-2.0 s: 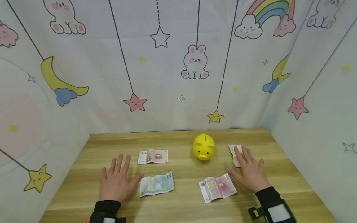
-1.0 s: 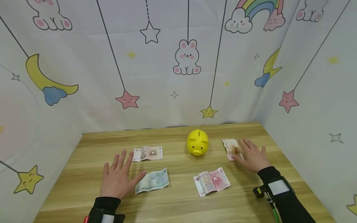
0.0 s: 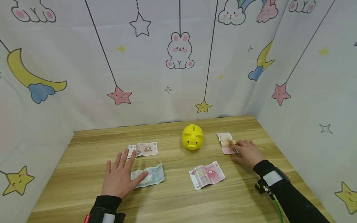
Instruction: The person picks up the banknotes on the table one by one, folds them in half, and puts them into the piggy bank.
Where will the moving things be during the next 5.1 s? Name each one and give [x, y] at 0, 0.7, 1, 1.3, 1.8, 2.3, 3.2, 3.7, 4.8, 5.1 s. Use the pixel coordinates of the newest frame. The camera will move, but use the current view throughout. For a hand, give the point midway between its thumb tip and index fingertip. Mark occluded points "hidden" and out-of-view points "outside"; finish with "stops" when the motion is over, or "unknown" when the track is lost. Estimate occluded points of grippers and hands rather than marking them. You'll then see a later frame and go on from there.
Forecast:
brown 20-yuan banknote: [227, 143] [227, 143] [226, 143] [227, 143] [227, 143] [228, 142] [205, 146] [187, 147] [176, 148] [175, 148]
right hand: [227, 153] [226, 152] [226, 152] [226, 152] [226, 152] [228, 146] [218, 142] [200, 144] [187, 146] [186, 146]

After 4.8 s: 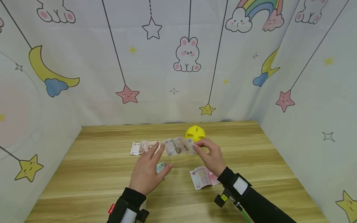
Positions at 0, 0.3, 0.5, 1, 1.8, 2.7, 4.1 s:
brown 20-yuan banknote: [179, 146] [178, 147] [178, 147] [176, 147] [175, 152] [178, 154] [178, 150]
left hand: [166, 154] [166, 153] [167, 154] [166, 151] [166, 148] [168, 147] [156, 149]
right hand: [190, 145] [190, 146] [190, 146] [187, 148] [181, 153] [182, 154] [191, 147]

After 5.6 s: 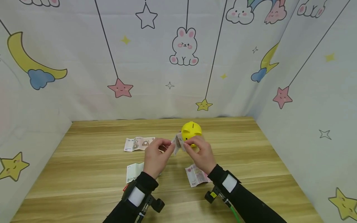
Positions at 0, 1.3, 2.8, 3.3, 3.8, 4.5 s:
brown 20-yuan banknote: [178, 142] [179, 138] [179, 136] [179, 137] [186, 138] [187, 141]
left hand: [170, 144] [173, 139] [176, 139] [178, 140] [174, 140] [175, 139]
right hand: [181, 144] [178, 143] [178, 144] [182, 142] [189, 139] [190, 141]

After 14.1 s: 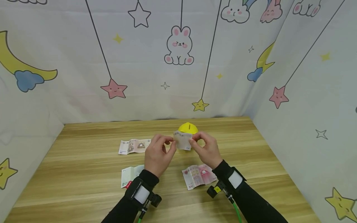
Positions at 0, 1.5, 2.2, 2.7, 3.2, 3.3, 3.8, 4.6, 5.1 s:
right hand: [188, 140] [186, 139] [184, 140] [186, 139] [185, 140] [185, 140] [182, 144] stops

